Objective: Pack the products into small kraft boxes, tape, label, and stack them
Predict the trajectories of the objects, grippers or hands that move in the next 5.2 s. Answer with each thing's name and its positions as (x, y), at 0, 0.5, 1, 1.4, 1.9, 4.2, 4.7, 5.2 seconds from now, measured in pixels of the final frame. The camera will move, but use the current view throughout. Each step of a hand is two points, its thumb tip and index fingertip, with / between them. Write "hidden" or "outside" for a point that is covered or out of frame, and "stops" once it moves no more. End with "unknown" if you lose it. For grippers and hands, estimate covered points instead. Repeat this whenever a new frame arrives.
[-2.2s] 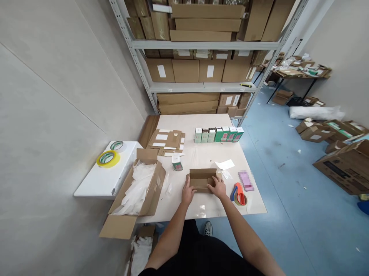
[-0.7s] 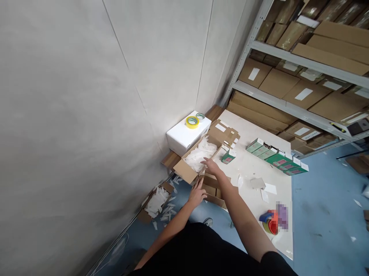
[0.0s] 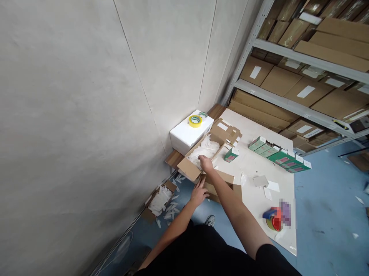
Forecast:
small kraft box: (217, 187) (223, 186) (238, 185) (260, 189) (255, 181) (254, 183) (255, 182) (258, 187)
green and pink product box: (231, 155) (231, 155) (231, 155) (231, 155) (231, 155) (258, 175) (248, 183) (249, 186)
white foam padding: (200, 159) (200, 160) (247, 170) (260, 185) (253, 180) (253, 182) hidden hidden
left hand: (208, 194)/(208, 194) (210, 196)/(210, 196) (229, 193)/(229, 192) (249, 194)/(249, 193) (241, 185)/(244, 184) (249, 168)/(249, 165) (243, 183)/(243, 175) (242, 192)/(240, 188)
right hand: (202, 161)/(198, 159) (201, 161)/(199, 161) (249, 171)/(243, 168) (265, 194)/(262, 190) (263, 176)/(262, 174) (270, 182)/(270, 179) (276, 188)/(277, 184) (279, 197)/(279, 190)

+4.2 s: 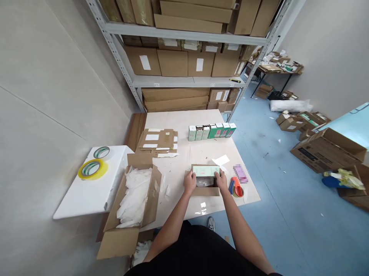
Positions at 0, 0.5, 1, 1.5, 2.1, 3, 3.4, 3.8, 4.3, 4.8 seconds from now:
small kraft box: (206, 182) (206, 181) (210, 185) (206, 200) (177, 218) (167, 225) (166, 222) (171, 217) (189, 203) (208, 192)
green and pink product box: (206, 171) (204, 181) (206, 185) (199, 197) (178, 204) (186, 191) stops
white foam padding: hidden hidden hidden hidden hidden (136, 196) (137, 194) (143, 192) (180, 186) (206, 192)
left hand: (194, 172)/(194, 168) (200, 188)/(197, 178) (203, 196)/(200, 195) (203, 211)/(201, 211) (180, 229)/(178, 229) (169, 238)/(167, 239) (169, 236)/(169, 237) (175, 232)/(174, 232) (190, 216)/(189, 216) (206, 203)/(206, 201)
right hand: (216, 172)/(217, 166) (222, 175)/(222, 168) (227, 182)/(225, 173) (216, 194)/(212, 184) (177, 208)/(171, 197) (141, 204)/(133, 200) (139, 199)/(140, 200) (147, 196)/(143, 198) (186, 189)/(179, 190) (216, 196)/(211, 189)

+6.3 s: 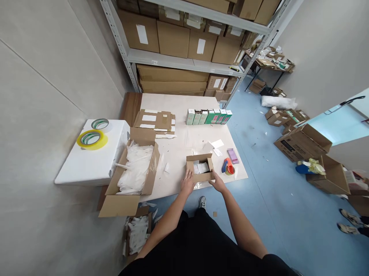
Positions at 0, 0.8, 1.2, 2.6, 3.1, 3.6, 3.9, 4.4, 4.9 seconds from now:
orange and blue tape dispenser: (228, 166) (228, 166) (228, 166) (228, 164) (221, 164) (212, 163) (210, 165) (208, 165) (205, 166)
left hand: (194, 183)/(193, 171) (190, 173)/(188, 164) (194, 165)/(194, 153) (204, 177)/(199, 166) (202, 174)/(200, 166) (195, 174)/(198, 167) (198, 164)/(198, 160) (203, 159)/(204, 160) (195, 162)/(198, 162)
right hand: (210, 181)/(211, 169) (210, 169)/(213, 165) (208, 169)/(214, 164) (223, 168)/(223, 165) unknown

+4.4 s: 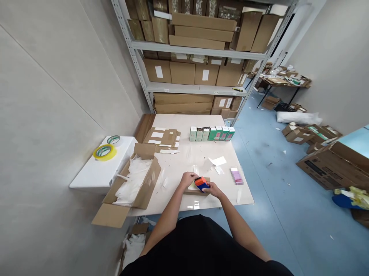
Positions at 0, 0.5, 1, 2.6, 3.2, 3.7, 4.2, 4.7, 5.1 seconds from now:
orange and blue tape dispenser: (202, 183) (199, 184) (205, 186) (199, 183) (200, 183) (222, 185) (223, 187) (220, 186) (202, 183)
left hand: (197, 176)/(198, 177) (190, 178)/(193, 179) (182, 177)/(184, 180) (182, 185)/(179, 182) (188, 181)/(188, 180) (189, 180)/(189, 181) (190, 180)/(189, 180) (187, 180)/(187, 181) (177, 179)/(177, 182)
right hand: (202, 190)/(201, 186) (200, 184)/(204, 187) (205, 185)/(209, 187) (199, 183)/(204, 185) (199, 183)/(206, 183) (221, 185)/(227, 186) (223, 186)/(229, 187) (220, 186)/(226, 189) (202, 181)/(208, 185)

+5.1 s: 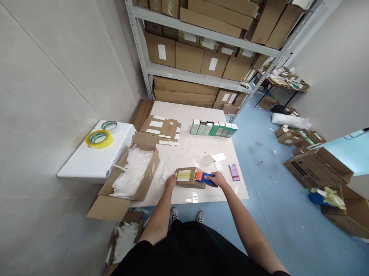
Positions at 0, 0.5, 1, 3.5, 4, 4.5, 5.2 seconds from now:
small kraft box: (190, 178) (180, 176) (197, 178) (201, 179) (204, 179) (203, 180) (191, 175)
orange and blue tape dispenser: (205, 178) (181, 170) (198, 173) (203, 177) (229, 185) (228, 186) (206, 175)
left hand: (176, 172)/(176, 174) (173, 164)/(174, 161) (188, 168)/(188, 165) (195, 173)/(192, 171) (195, 172)/(193, 170) (196, 172)/(191, 169) (182, 164)/(178, 161)
right hand: (205, 176)/(210, 180) (180, 169)/(187, 171) (197, 172)/(203, 172) (202, 177)/(208, 177) (230, 183)/(236, 185) (229, 185)/(235, 188) (206, 174)/(212, 178)

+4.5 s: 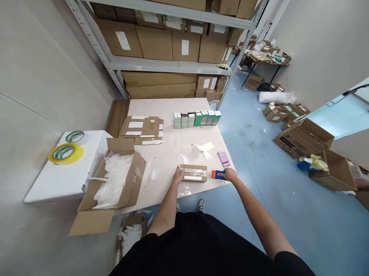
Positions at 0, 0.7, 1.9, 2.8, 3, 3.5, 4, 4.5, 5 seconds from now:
small kraft box: (193, 173) (181, 171) (190, 168) (188, 170) (187, 170) (189, 170) (184, 159) stops
orange and blue tape dispenser: (219, 175) (193, 170) (213, 167) (211, 169) stops
left hand: (184, 168)/(179, 165) (168, 163)/(163, 160) (182, 164)/(179, 161) (181, 164)/(178, 161) (181, 163)/(178, 161) (182, 164)/(179, 161) (172, 162)/(176, 162) (183, 155)/(184, 154) (196, 149)/(196, 147)
right hand: (218, 174)/(224, 175) (192, 168)/(199, 171) (210, 167)/(216, 166) (211, 175)/(210, 170) (209, 171)/(207, 169) (196, 167)/(197, 172) (193, 166)/(192, 165) (200, 153)/(200, 148) (201, 152)/(198, 151)

